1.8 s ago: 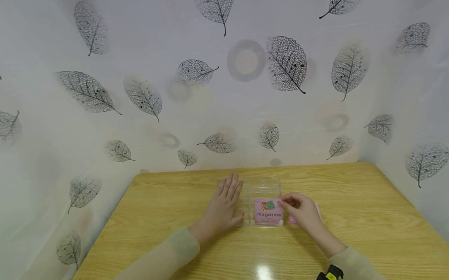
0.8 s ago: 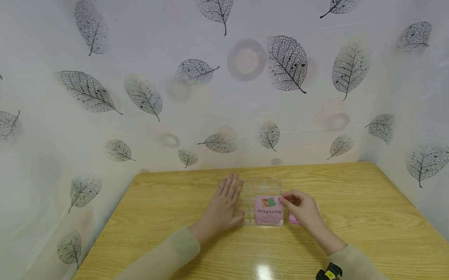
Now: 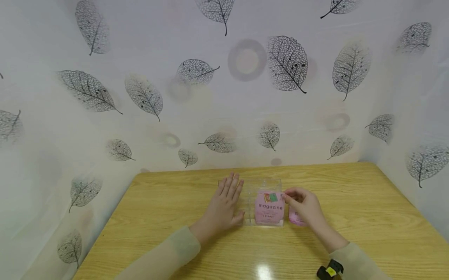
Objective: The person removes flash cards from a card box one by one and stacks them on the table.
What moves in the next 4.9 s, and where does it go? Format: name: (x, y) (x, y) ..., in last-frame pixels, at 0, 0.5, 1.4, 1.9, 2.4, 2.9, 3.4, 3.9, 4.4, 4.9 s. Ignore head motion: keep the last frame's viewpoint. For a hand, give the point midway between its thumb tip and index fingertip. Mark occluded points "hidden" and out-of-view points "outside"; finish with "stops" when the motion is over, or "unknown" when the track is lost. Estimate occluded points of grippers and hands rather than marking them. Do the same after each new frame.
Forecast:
pink "magazine" flash card: (271, 204) (274, 203) (280, 203) (283, 203) (287, 202) (291, 202) (294, 202) (299, 202) (301, 203) (302, 205)
right hand: (283, 196) (286, 195) (292, 194) (295, 193) (299, 192) (303, 192) (306, 192) (311, 192) (312, 194) (314, 196)

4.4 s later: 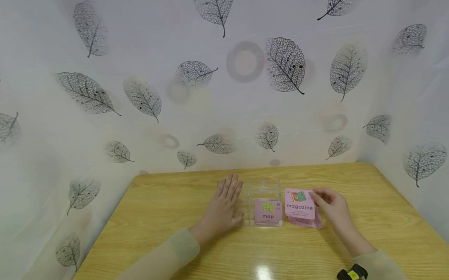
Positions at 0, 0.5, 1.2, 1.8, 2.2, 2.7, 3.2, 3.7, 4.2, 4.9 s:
pink "magazine" flash card: (300, 204) (301, 205) (303, 207) (303, 209) (303, 210) (303, 210) (300, 214) stops

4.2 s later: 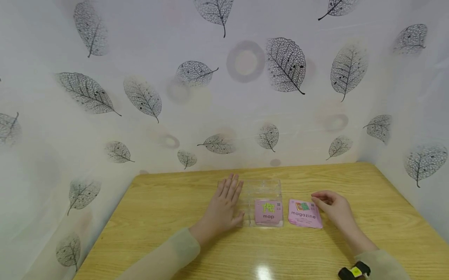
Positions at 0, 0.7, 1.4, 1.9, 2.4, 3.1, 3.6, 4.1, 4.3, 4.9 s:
right hand: (313, 198) (309, 199) (302, 200) (297, 202) (294, 204) (291, 205) (290, 205) (288, 205) (287, 206) (284, 207)

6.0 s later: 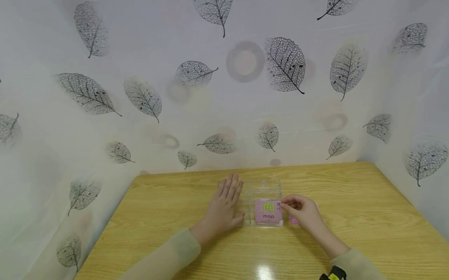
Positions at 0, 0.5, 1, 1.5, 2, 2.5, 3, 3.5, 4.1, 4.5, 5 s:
pink "map" flash card: (269, 212) (269, 212) (269, 211) (269, 210) (269, 209) (269, 208) (270, 207) (270, 205) (273, 204) (275, 205) (278, 204)
right hand: (282, 205) (281, 206) (280, 205) (280, 204) (281, 203) (281, 202) (282, 201) (283, 199) (286, 197) (287, 197) (289, 197)

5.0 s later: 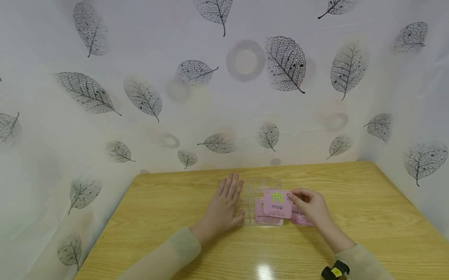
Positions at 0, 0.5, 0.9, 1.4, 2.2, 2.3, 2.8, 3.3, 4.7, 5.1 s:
pink "map" flash card: (278, 204) (281, 203) (283, 203) (285, 204) (290, 204) (291, 204) (295, 203) (299, 204) (304, 207) (305, 208)
right hand: (290, 196) (293, 195) (295, 195) (297, 196) (303, 196) (304, 196) (307, 196) (311, 196) (316, 199) (318, 199)

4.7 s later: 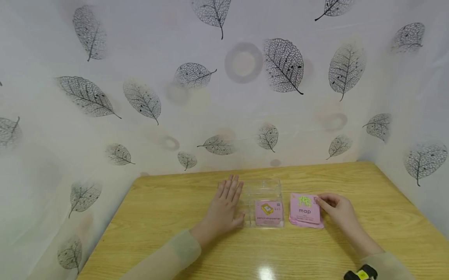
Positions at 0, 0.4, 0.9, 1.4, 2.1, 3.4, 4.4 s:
right hand: (316, 200) (318, 200) (318, 199) (318, 199) (318, 200) (309, 198) (299, 201)

